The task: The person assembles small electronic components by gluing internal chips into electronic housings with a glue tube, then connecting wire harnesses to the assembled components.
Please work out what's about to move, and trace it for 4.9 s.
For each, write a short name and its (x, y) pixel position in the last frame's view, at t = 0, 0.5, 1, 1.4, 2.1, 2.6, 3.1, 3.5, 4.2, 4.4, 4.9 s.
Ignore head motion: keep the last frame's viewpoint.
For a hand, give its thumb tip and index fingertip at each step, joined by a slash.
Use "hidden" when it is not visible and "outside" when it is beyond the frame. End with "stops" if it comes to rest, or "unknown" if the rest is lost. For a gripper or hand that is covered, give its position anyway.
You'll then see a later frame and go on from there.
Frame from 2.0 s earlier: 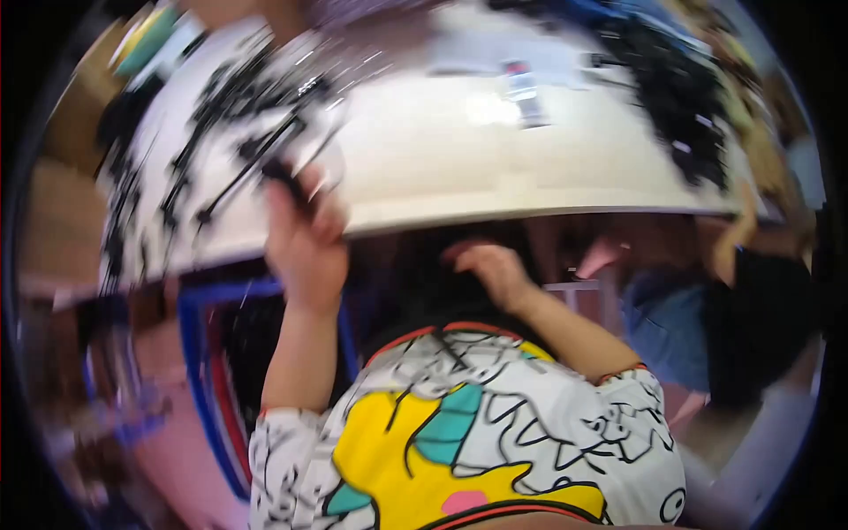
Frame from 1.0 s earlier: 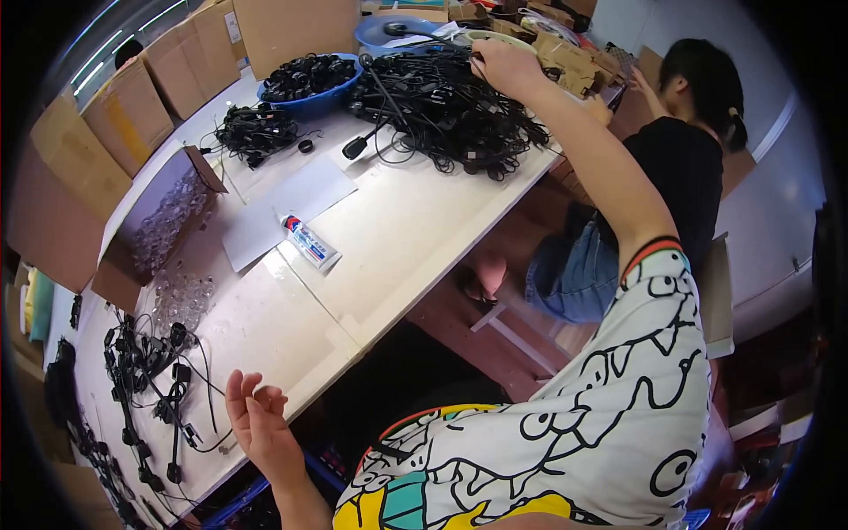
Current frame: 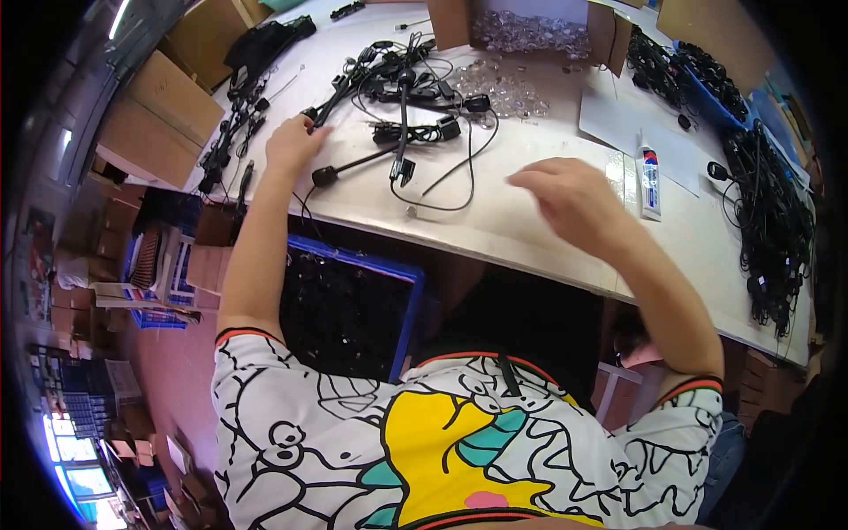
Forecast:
black gooseneck lamp with cable: (338, 93) (312, 63) (209, 63) (232, 78) hidden hidden hidden hidden hidden hidden hidden
black gooseneck lamp with cable: hidden hidden hidden (325, 104) (328, 104) (283, 66) (227, 54) (440, 165) (514, 284) (518, 306) (500, 310)
left hand: (327, 129)/(309, 129) (280, 92)/(284, 109) (186, 114)/(194, 127) (221, 106)/(223, 122) (317, 130)/(310, 135) (261, 97)/(259, 100) (224, 82)/(231, 81) (354, 174)/(373, 149) (408, 228)/(469, 200) (455, 252)/(497, 230) (414, 312)/(465, 254)
right hand: (544, 190)/(520, 181) (553, 184)/(532, 177) (546, 173)/(527, 166) (539, 179)/(523, 171) (434, 172)/(413, 148) (442, 192)/(430, 180) (456, 154)/(433, 140) (476, 229)/(455, 164) (530, 343)/(532, 334) (537, 344)/(539, 352) (532, 342)/(540, 326)

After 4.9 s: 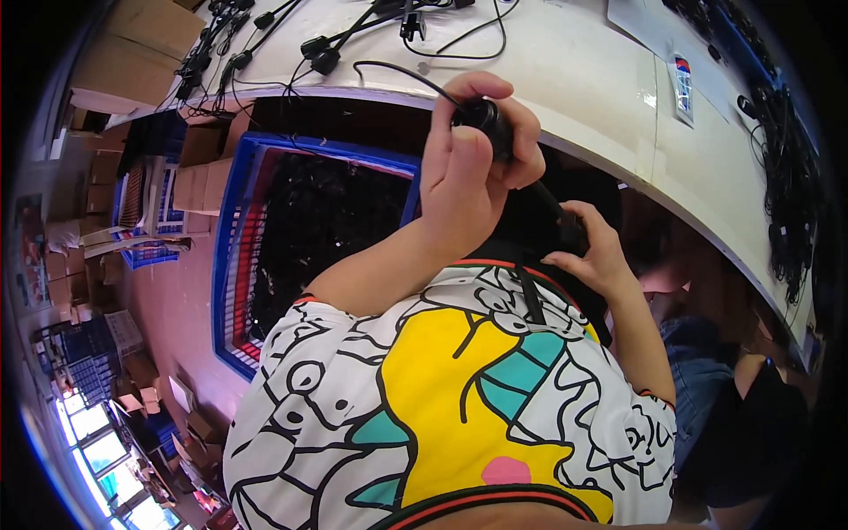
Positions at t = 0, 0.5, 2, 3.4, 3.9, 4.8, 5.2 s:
black gooseneck lamp with cable: (530, 183) (495, 118) (552, 212) (569, 211) (572, 201) (576, 220) (554, 164)
left hand: (444, 134)/(507, 83) (510, 124)/(522, 92) (538, 205)/(543, 206) (566, 197)/(566, 201) (574, 191)/(568, 193) (559, 234)/(563, 177) (579, 183)/(582, 165)
right hand: (558, 233)/(567, 216) (586, 224)/(574, 194) (578, 221)/(573, 214) (589, 218)/(584, 207) (588, 222)/(591, 210) (599, 181)/(594, 170) (591, 221)/(591, 210)

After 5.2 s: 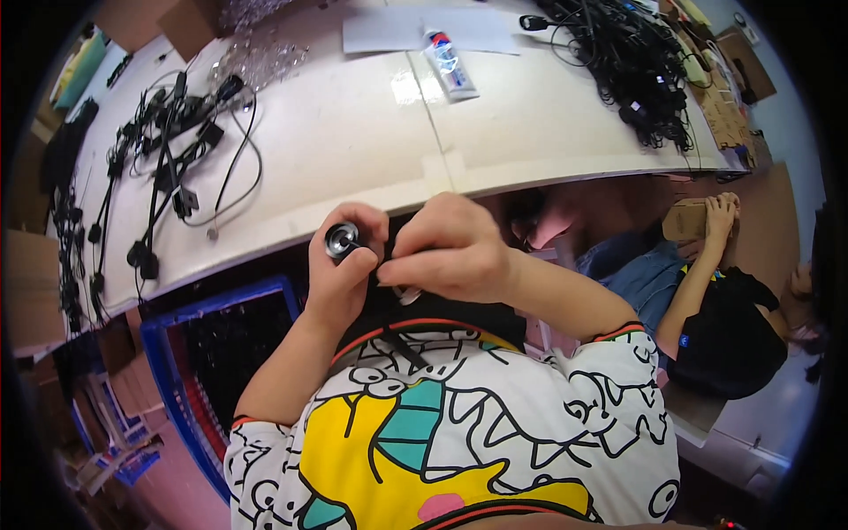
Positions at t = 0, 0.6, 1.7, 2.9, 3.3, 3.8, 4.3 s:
black gooseneck lamp with cable: (347, 244) (285, 238) (329, 275) (341, 270) (337, 255) (333, 279) (330, 275)
white glue tube: (450, 64) (432, 89) (389, 290) (386, 291) (445, 279) (437, 320) (418, 338)
left hand: (373, 251)/(375, 222) (329, 230)/(320, 216) (371, 269)/(365, 246) (386, 280)/(375, 261) (378, 268)/(374, 238) (368, 284)/(375, 255) (362, 283)/(367, 250)
right hand: (408, 272)/(395, 270) (425, 77)/(437, 76) (377, 259)/(398, 254) (382, 264)/(390, 265) (421, 221)/(446, 274) (395, 261)/(417, 309) (375, 306)/(400, 316)

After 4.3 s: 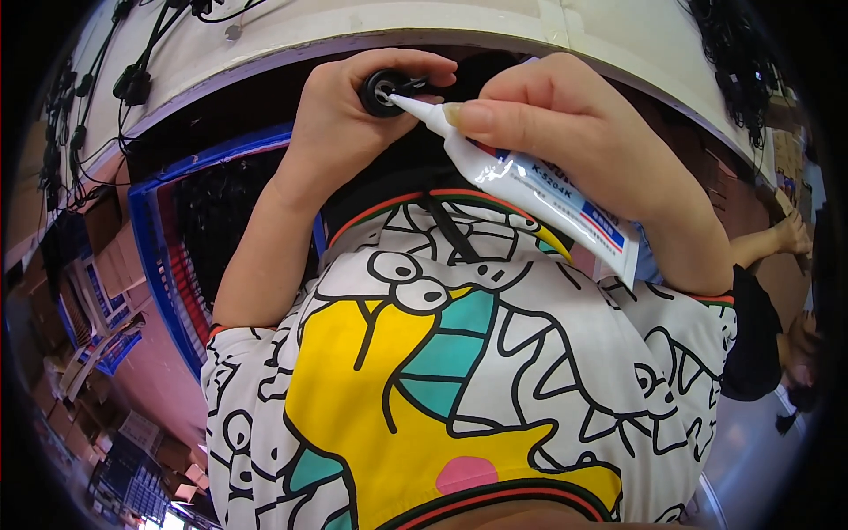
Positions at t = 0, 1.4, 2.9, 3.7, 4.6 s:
black gooseneck lamp with cable: (386, 93) outside (428, 118) outside (392, 6)
white glue tube: (530, 179) outside stops
left hand: (425, 112)/(447, 71) (467, 36)/outside (433, 91)/(457, 92) (280, 12)/outside (400, 29)/(426, 7)
right hand: (464, 125)/(482, 156) (457, 154)/(451, 97) (455, 137)/(448, 129) outside outside

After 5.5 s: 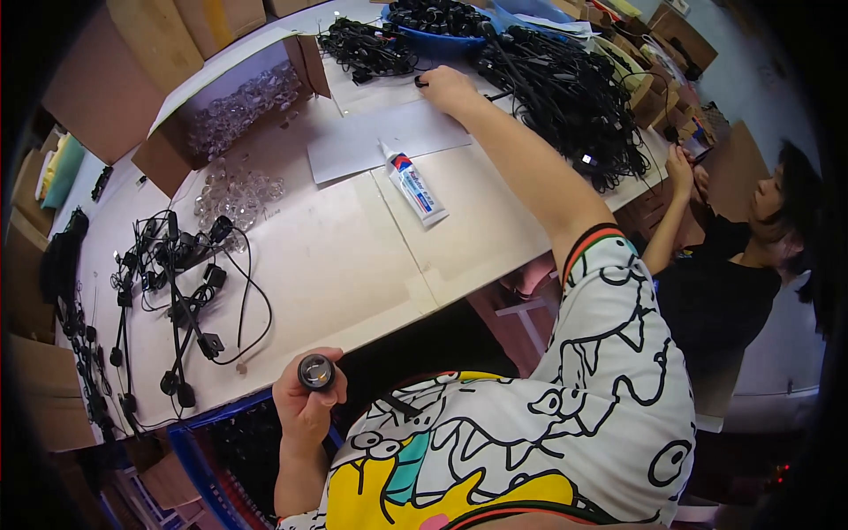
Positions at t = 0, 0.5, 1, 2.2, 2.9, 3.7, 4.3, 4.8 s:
black gooseneck lamp with cable: (317, 374) (305, 370) (331, 373) (363, 366) (357, 358) (389, 339) (345, 381) (581, 352)
black ring cap: (421, 81) (334, 275) (336, 250) (374, 349) (360, 366) (421, 338) (205, 387) hidden
left hand: (332, 393)/(332, 354) (310, 400)/(324, 350) (343, 390)/(339, 363) (378, 383)/(379, 361) (372, 370)/(368, 348) (396, 349)/(397, 329) (207, 383)/(231, 335) (478, 350)/(473, 283)
right hand: (423, 88)/(425, 82) (330, 260)/(340, 266) (343, 266)/(329, 244) (393, 371)/(373, 340) (375, 383)/(370, 336) (422, 356)/(425, 313) (408, 399)/(405, 382) (680, 207)/(577, 269)

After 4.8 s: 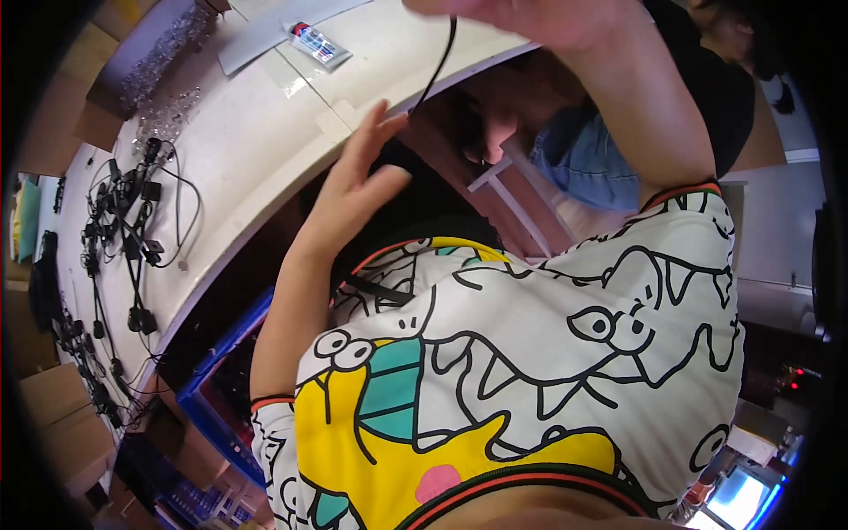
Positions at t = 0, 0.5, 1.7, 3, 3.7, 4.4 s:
black gooseneck lamp with cable: (444, 56) (522, 14) outside hidden hidden hidden
left hand: (395, 166)/(383, 107) (493, 193)/(495, 149) (405, 42)/(425, 34) (289, 123)/(298, 109) (295, 115)/(304, 103) (282, 111)/(290, 101)

